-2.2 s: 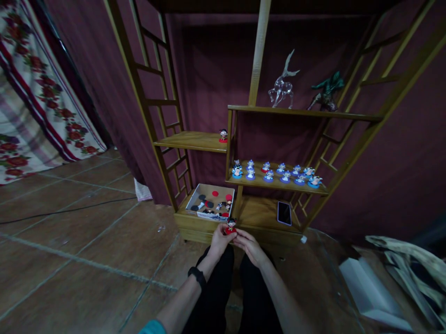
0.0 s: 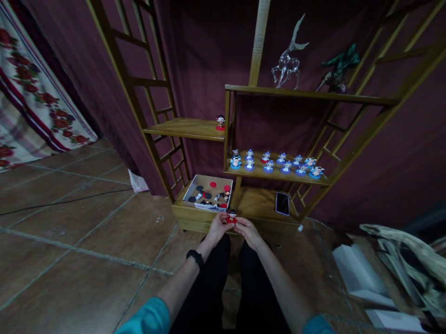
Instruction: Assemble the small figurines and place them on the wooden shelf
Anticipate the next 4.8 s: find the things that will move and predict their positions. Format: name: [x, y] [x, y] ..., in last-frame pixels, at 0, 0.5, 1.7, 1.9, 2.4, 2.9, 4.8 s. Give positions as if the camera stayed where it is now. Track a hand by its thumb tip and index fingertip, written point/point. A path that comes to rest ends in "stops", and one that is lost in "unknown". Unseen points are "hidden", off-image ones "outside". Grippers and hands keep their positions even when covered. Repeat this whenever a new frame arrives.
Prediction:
black-haired figurine on red base: [232, 216] [232, 219] [234, 218] [234, 217] [231, 218] [226, 218] [215, 127]
left hand: [235, 225]/[228, 216] [236, 227]/[230, 217] [236, 226]/[232, 218] [235, 226]/[233, 217] [236, 227]/[235, 220] [232, 227]/[230, 220] [221, 135]/[217, 131]

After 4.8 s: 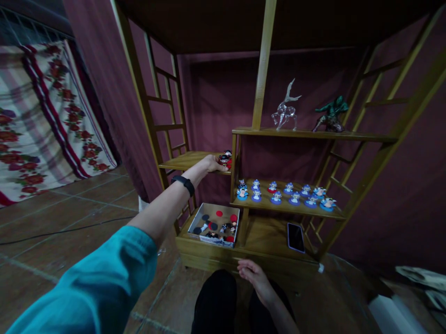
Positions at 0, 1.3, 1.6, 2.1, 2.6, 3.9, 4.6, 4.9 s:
left hand: [230, 170]/[226, 166] [228, 172]/[226, 169] [228, 172]/[226, 170] [229, 171]/[226, 169] [229, 171]/[226, 170] [206, 233]/[206, 227] [215, 229]/[214, 227] [208, 223]/[208, 222]
right hand: [243, 269]/[240, 264] [244, 271]/[242, 266] [244, 271]/[241, 265] [244, 271]/[241, 266] [244, 272]/[241, 267] [241, 278]/[238, 274] [240, 266]/[237, 263] [242, 264]/[237, 262]

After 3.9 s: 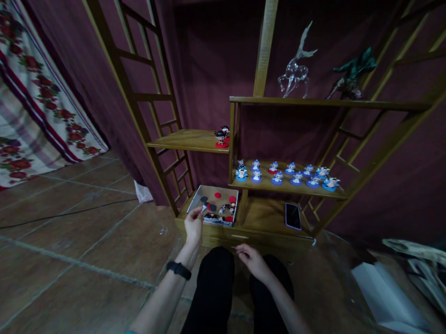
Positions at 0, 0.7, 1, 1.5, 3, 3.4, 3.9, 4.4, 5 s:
dark gray round base: [212, 207] [212, 207] [212, 207] hidden hidden [214, 205] [213, 198] [230, 217] [236, 215]
left hand: [203, 214]/[203, 209] [212, 210]/[212, 209] [205, 204]/[205, 203] unknown
right hand: [239, 254]/[236, 250] [238, 243]/[235, 241] [240, 241]/[235, 240] [239, 240]/[236, 238] [238, 241]/[234, 237] [237, 241]/[234, 239] [234, 239]/[231, 236] [233, 218]/[231, 216] [235, 216]/[235, 217]

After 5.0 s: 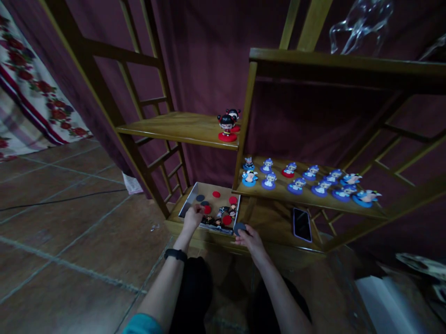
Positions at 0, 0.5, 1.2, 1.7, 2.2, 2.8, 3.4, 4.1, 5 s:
dark gray round base: [240, 228] [239, 228] [239, 228] [239, 228] [238, 228] [241, 228] [241, 246] [246, 268] [244, 268]
small figurine in dark outfit: hidden hidden hidden [204, 211] [212, 211] [230, 229] [232, 236] [240, 255] [239, 252]
left hand: [204, 211]/[205, 210] [200, 214]/[198, 213] [206, 215]/[205, 212] [205, 214]/[205, 210] [215, 218]/[217, 212] [228, 233]/[235, 230] [235, 242]/[235, 230] [244, 258]/[242, 246] [243, 258]/[242, 246]
right hand: [238, 230]/[238, 229] [239, 229]/[238, 229] [239, 229]/[238, 227] [239, 229]/[237, 228] [238, 228]/[237, 228] [241, 228]/[240, 227] [247, 246]/[243, 241] [252, 265]/[247, 261] [249, 265]/[244, 261]

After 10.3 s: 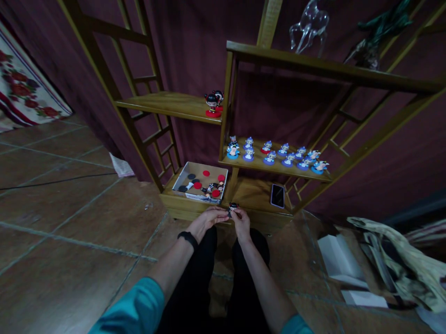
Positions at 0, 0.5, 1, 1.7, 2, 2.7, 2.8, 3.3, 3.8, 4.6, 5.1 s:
left hand: [229, 213]/[228, 212] [230, 213]/[229, 211] [228, 211]/[226, 211] [229, 212]/[230, 207] [233, 218]/[235, 209] stops

